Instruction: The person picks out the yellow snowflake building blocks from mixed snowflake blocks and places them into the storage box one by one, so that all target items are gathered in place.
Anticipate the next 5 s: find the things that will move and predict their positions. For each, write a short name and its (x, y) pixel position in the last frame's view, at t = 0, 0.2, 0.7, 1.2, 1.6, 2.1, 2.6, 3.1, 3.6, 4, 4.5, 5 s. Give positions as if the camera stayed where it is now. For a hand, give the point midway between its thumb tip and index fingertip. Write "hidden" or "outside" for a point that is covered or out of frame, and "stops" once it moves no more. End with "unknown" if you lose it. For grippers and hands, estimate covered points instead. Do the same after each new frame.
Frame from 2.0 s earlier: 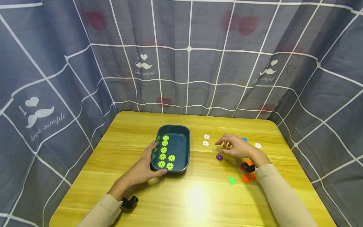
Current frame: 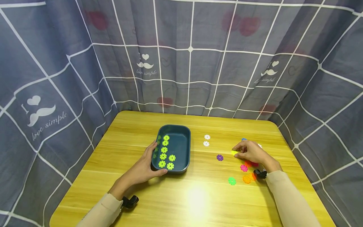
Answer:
yellow snowflake block: (235, 152) (235, 152) (235, 153) (235, 152) (234, 152) (230, 150) (224, 148) (217, 146) (208, 144) (201, 144) (193, 142) (185, 142)
right hand: (234, 154) (234, 155) (234, 155) (235, 155) (234, 155) (230, 153) (223, 151) (216, 148) (207, 147) (200, 147) (192, 145) (183, 144)

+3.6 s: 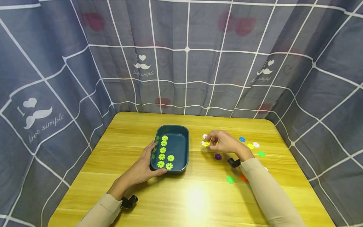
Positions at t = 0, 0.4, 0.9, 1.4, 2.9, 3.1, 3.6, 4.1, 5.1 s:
yellow snowflake block: (206, 144) (199, 144) (191, 142) (183, 142) (172, 146) (172, 146) (173, 150) stops
right hand: (205, 146) (198, 146) (190, 144) (181, 144) (169, 148) (169, 148) (169, 148) (171, 145) (187, 144)

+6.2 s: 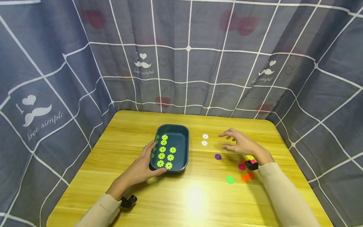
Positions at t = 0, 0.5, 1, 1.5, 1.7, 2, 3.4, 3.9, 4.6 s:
right hand: (220, 143) (235, 144) (246, 146) (250, 147) (250, 148) (250, 149) (251, 150) (250, 151) (247, 149)

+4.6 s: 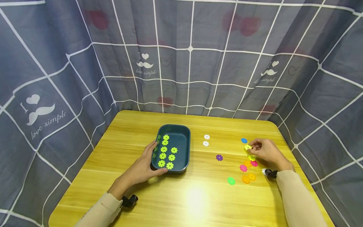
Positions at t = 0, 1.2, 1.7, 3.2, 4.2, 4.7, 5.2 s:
yellow snowflake block: (247, 148) (226, 141) (213, 138) (181, 136) (174, 138) (174, 143) (174, 143)
right hand: (249, 150) (228, 144) (214, 140) (180, 137) (173, 139) stops

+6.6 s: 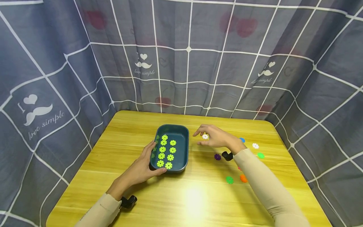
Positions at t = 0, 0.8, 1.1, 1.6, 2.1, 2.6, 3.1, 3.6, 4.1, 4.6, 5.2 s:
yellow snowflake block: (249, 157) (249, 157) (249, 157) (249, 157) (249, 157) (249, 156) (249, 155) (248, 154) (247, 153) (244, 151) (238, 149)
right hand: (194, 141) (219, 148) (229, 151) (242, 156) (247, 158) (247, 158) (247, 158) (247, 157) (246, 156) (243, 154) (237, 152)

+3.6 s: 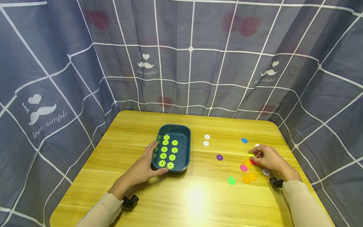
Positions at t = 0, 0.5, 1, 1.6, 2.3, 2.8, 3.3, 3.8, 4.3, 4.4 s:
yellow snowflake block: (251, 155) (250, 154) (246, 152) (240, 150) (232, 147) (224, 144) (216, 142) (206, 139) (198, 137) (197, 136)
right hand: (250, 158) (249, 157) (246, 155) (239, 152) (230, 150) (224, 147) (215, 144) (206, 141) (197, 139) (195, 138)

